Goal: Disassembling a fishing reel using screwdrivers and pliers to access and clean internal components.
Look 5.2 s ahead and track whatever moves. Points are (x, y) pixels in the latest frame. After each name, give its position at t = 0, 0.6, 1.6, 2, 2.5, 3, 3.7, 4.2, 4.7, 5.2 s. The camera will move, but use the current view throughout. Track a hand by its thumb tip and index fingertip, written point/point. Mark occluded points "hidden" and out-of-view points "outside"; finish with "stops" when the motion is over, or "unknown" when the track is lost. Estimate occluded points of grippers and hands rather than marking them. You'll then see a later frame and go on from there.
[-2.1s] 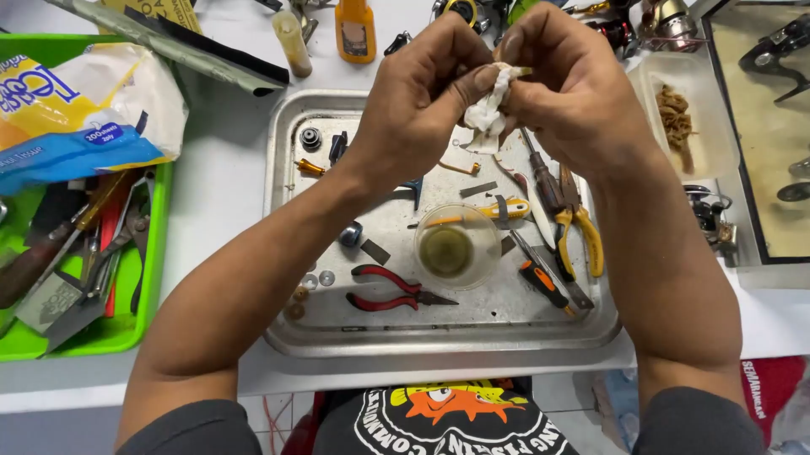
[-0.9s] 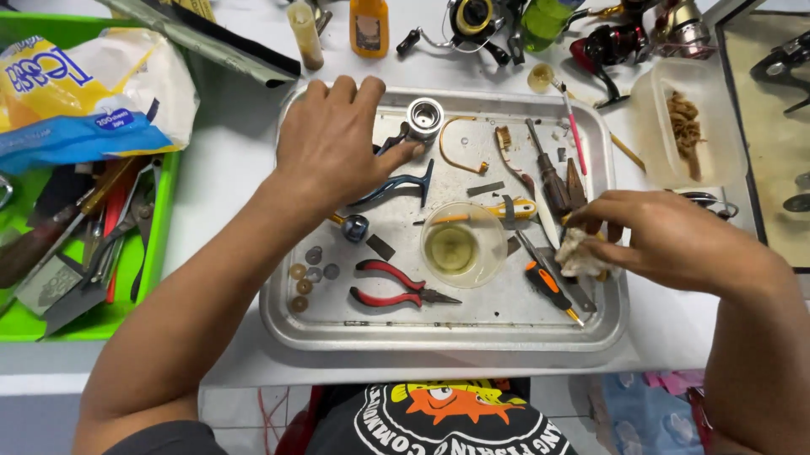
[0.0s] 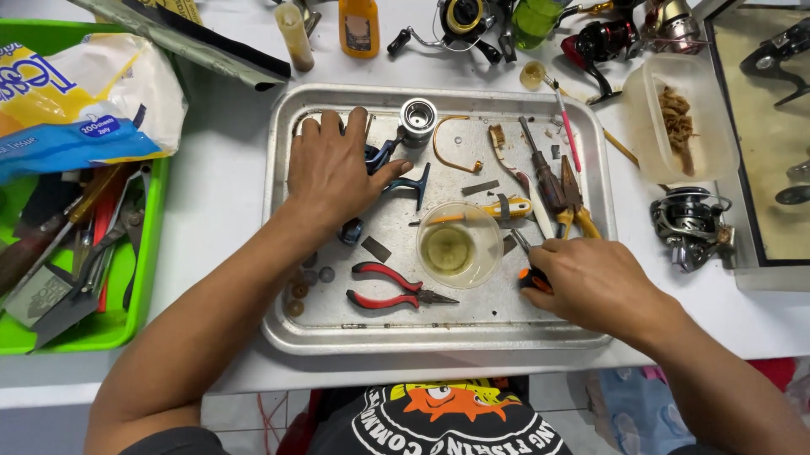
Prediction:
black and orange screwdriver: (535, 278) (606, 191) (597, 147) (630, 117) (557, 170) (548, 187) (549, 176) (514, 117) (502, 111) (506, 112)
dark blue fishing reel body: (372, 164) (364, 150) (383, 166) (422, 181) (425, 203) (418, 198) (419, 189) (399, 144) (400, 132) (408, 140)
left hand: (405, 164)/(357, 122) (400, 160)/(357, 89) (428, 188)/(371, 80) (446, 204)/(422, 111) (455, 233)/(449, 103) (451, 231)/(438, 94) (458, 228)/(449, 97) (427, 169)/(422, 65) (429, 161)/(423, 71) (435, 159)/(435, 96)
right hand: (531, 293)/(538, 270) (603, 179)/(605, 177) (576, 151)/(592, 140) (580, 140)/(603, 105) (524, 193)/(537, 160) (509, 208)/(540, 174) (515, 198)/(518, 175) (481, 147)/(479, 127) (475, 142)/(469, 127) (476, 144)/(468, 136)

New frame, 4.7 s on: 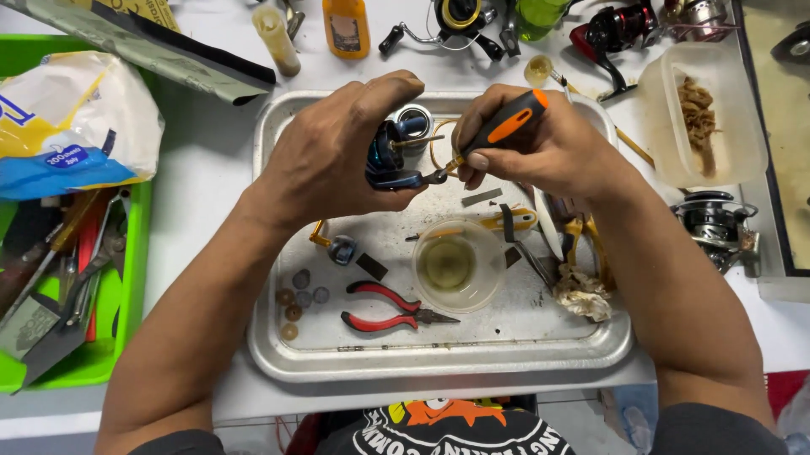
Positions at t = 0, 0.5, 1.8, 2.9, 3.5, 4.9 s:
black and orange screwdriver: (499, 130) (503, 129) (511, 141) (508, 155) (498, 155) (474, 180)
dark blue fishing reel body: (386, 155) (395, 162) (391, 167) (383, 162) (366, 143) (367, 132)
left hand: (422, 177)/(409, 87) (429, 175)/(424, 111) (431, 156)/(423, 112) (416, 164)/(411, 105) (406, 156)/(376, 81) (417, 137)/(351, 57)
right hand: (470, 163)/(463, 144) (472, 162)/(463, 152) (487, 160)/(488, 145) (482, 173)/(474, 165) (469, 169)/(469, 155) (450, 169)/(450, 151)

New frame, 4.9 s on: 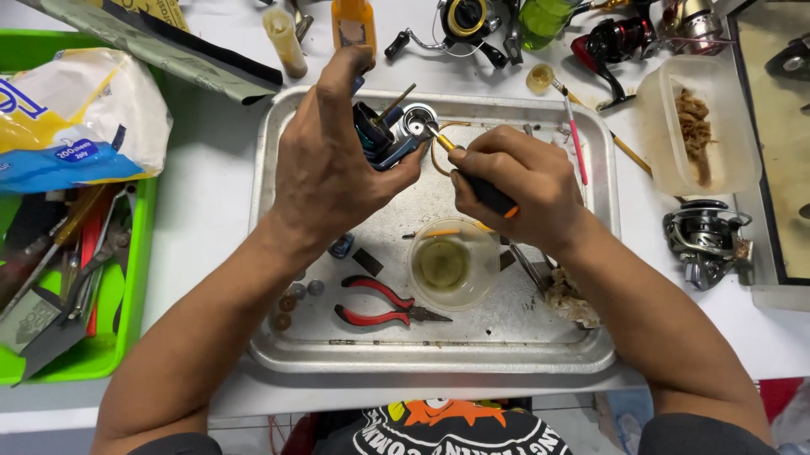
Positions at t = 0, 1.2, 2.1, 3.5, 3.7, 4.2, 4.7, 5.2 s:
black and orange screwdriver: (478, 183) (498, 139) (508, 131) (461, 192) (456, 193) (464, 198) (490, 183) (505, 161)
dark blue fishing reel body: (375, 134) (383, 160) (379, 146) (394, 153) (385, 152) (377, 146) (377, 153) (376, 155)
left hand: (422, 140)/(362, 60) (410, 169)/(400, 109) (420, 163)/(389, 87) (403, 158)/(408, 82) (393, 150)/(394, 72) (396, 160)/(386, 64) (404, 172)/(395, 85) (414, 179)/(395, 96)
right hand: (454, 172)/(455, 155) (468, 158)/(465, 145) (481, 141)/(472, 133) (451, 187)/(441, 180) (445, 186)/(437, 179) (450, 193)/(444, 193) (473, 194)/(450, 196) (477, 183)/(459, 171)

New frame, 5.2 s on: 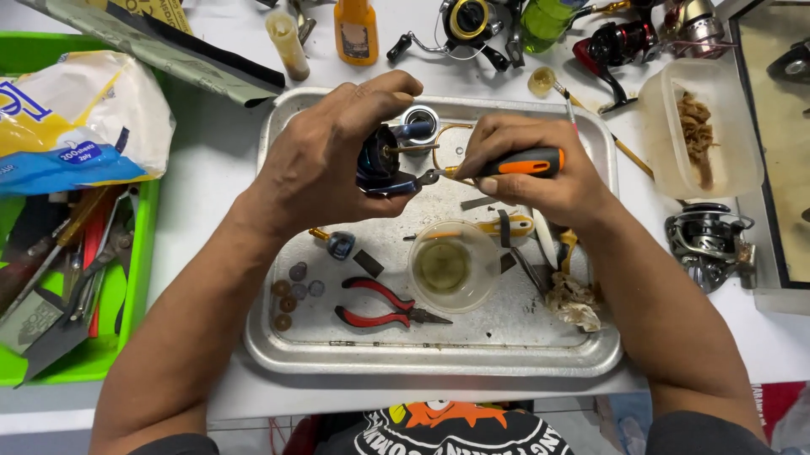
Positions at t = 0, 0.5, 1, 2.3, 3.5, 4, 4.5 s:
dark blue fishing reel body: (380, 158) (388, 170) (396, 170) (381, 152) (379, 165) (387, 178) (389, 179)
left hand: (417, 182)/(400, 100) (432, 195)/(412, 125) (430, 196)/(427, 128) (422, 165)/(396, 103) (418, 190)/(398, 116) (422, 172)/(412, 135) (423, 167)/(425, 129)
right hand: (481, 187)/(462, 175) (505, 186)/(479, 175) (510, 194)/(488, 184) (473, 167)/(463, 154) (500, 174)/(472, 174) (495, 182)/(487, 170) (486, 193)/(475, 182)

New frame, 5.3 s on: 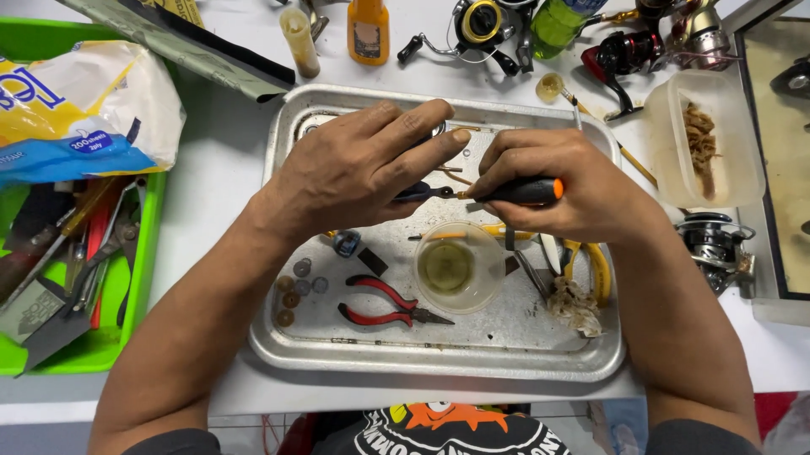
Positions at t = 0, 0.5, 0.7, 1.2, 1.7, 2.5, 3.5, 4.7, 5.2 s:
black and orange screwdriver: (511, 192) (512, 182) (518, 182) (505, 185) (546, 188) (549, 166) (502, 178) (538, 167) (517, 183)
dark blue fishing reel body: (408, 188) (396, 174) (398, 176) (391, 152) (392, 155) (392, 157) (405, 186) (394, 141) (399, 164)
left hand: (431, 176)/(459, 135) (425, 185)/(433, 116) (424, 195)/(437, 118) (432, 181)/(408, 95) (427, 181)/(421, 90) (424, 176)/(422, 76) (450, 215)/(423, 136) (434, 190)/(388, 73) (423, 186)/(424, 139)
right hand: (483, 207)/(471, 197) (483, 196)/(469, 187) (488, 200)/(476, 191) (466, 190)/(463, 171) (507, 186)/(502, 174) (517, 161)/(511, 150) (451, 189)/(460, 158) (509, 172)/(511, 146) (483, 180)/(486, 173)

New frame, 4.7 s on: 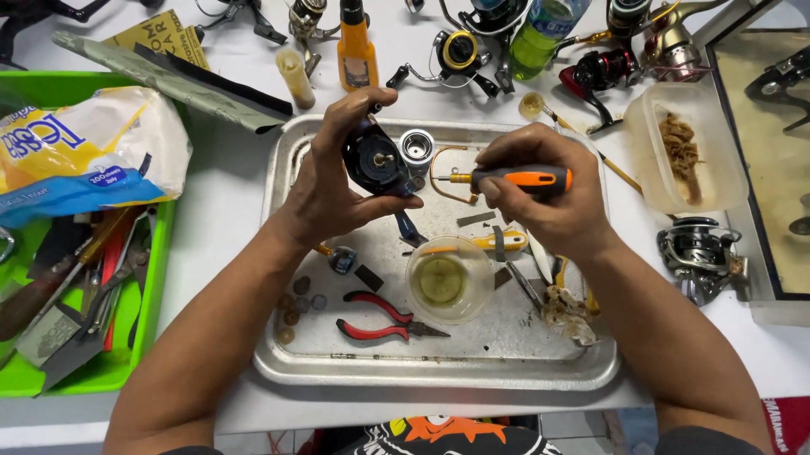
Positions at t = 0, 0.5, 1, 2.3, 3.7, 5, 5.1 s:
black and orange screwdriver: (513, 179) (495, 195) (491, 197) (471, 157) (478, 157) (457, 176) (443, 209)
dark blue fishing reel body: (377, 162) (386, 182) (391, 189) (398, 204) (390, 192) (386, 185) (382, 176)
left hand: (420, 205)/(365, 102) (412, 202)/(404, 158) (419, 193)/(431, 191) (409, 194)/(433, 229) (414, 218)/(413, 211) (416, 204)/(409, 200) (414, 201)/(398, 187)
right hand: (485, 185)/(487, 161) (463, 194)/(466, 187) (456, 192)/(465, 197) (441, 142)/(465, 172) (451, 143)/(464, 164) (422, 177)/(437, 177) (423, 198)/(431, 190)

